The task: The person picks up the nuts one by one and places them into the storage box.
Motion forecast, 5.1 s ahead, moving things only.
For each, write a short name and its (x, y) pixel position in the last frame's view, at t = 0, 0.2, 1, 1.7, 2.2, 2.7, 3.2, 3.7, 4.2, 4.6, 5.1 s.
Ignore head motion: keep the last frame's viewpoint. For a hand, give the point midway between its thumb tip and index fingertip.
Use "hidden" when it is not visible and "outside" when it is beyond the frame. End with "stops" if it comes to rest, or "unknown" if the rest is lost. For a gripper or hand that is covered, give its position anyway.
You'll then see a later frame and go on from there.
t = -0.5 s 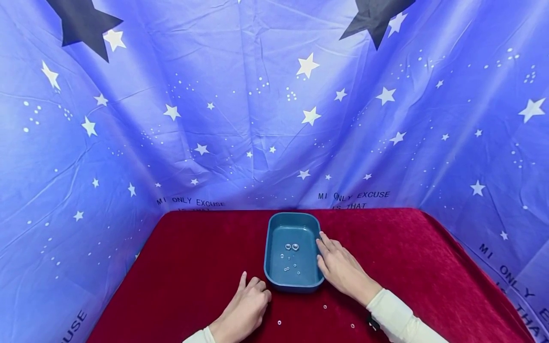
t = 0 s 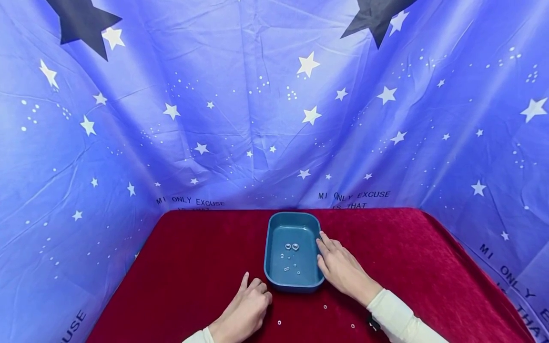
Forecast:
left hand: (271, 307) (272, 307) (272, 297) (270, 286) (269, 280) (270, 275) (272, 272) (278, 268) (284, 264) (286, 261) (289, 256)

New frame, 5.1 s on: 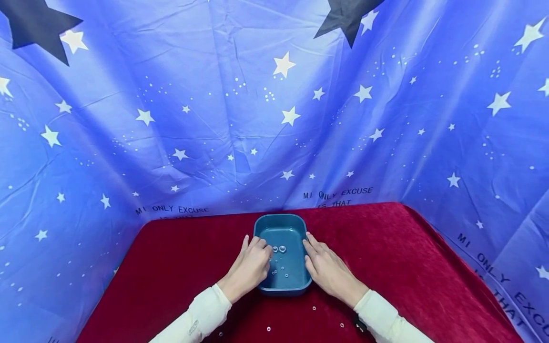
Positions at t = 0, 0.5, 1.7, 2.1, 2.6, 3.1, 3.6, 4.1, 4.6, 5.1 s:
left hand: (275, 259) (277, 253) (301, 263) (307, 264) (302, 262) (280, 257) (264, 263) (250, 277) (234, 310) (231, 323)

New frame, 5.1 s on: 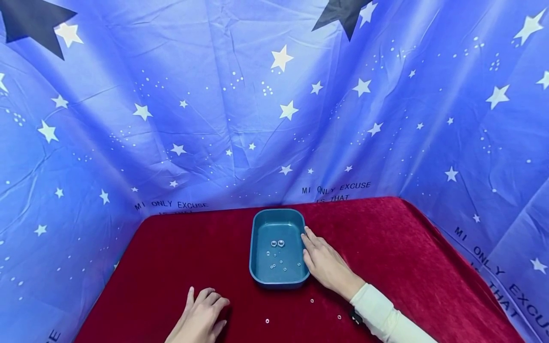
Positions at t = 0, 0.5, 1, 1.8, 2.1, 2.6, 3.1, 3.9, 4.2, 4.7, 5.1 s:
left hand: (231, 316) (227, 325) (222, 327) (222, 322) (223, 316) (230, 303) (233, 290) (243, 273) (246, 270) (253, 261) (260, 256)

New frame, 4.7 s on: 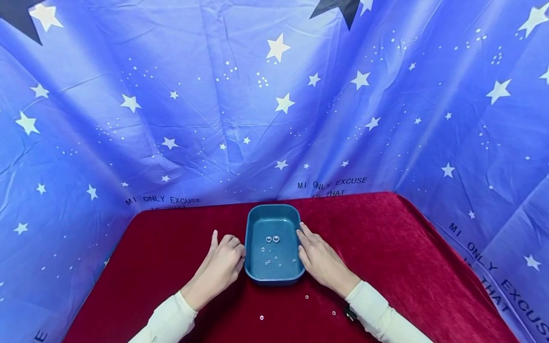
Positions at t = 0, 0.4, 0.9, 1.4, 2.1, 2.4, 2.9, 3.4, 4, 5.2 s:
left hand: (248, 258) (255, 254) (260, 243) (262, 236) (266, 232) (266, 232) (269, 231) (269, 226) (265, 226) (264, 228)

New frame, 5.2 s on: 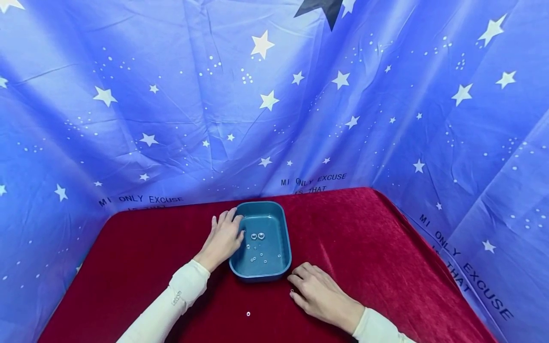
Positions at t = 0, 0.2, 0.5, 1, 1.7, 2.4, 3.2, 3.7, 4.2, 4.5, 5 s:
right hand: (297, 287) (297, 287) (299, 291) (302, 294) (304, 297) (305, 268) (293, 245) (289, 241) (284, 232) (284, 230) (282, 228)

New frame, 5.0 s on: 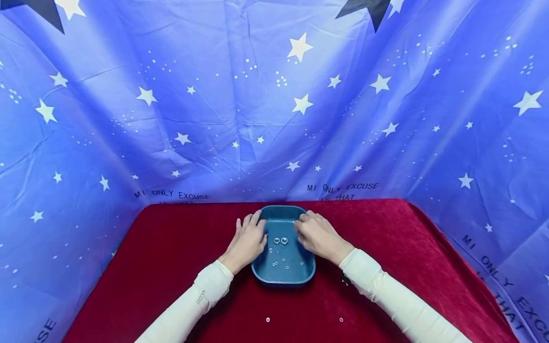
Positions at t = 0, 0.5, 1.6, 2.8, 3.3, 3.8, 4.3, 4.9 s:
left hand: (272, 229) (273, 229) (272, 229) (273, 228) (273, 231) (272, 239) stops
right hand: (307, 235) (306, 231) (309, 231) (328, 261) (344, 290) (347, 312) (351, 326) (353, 332)

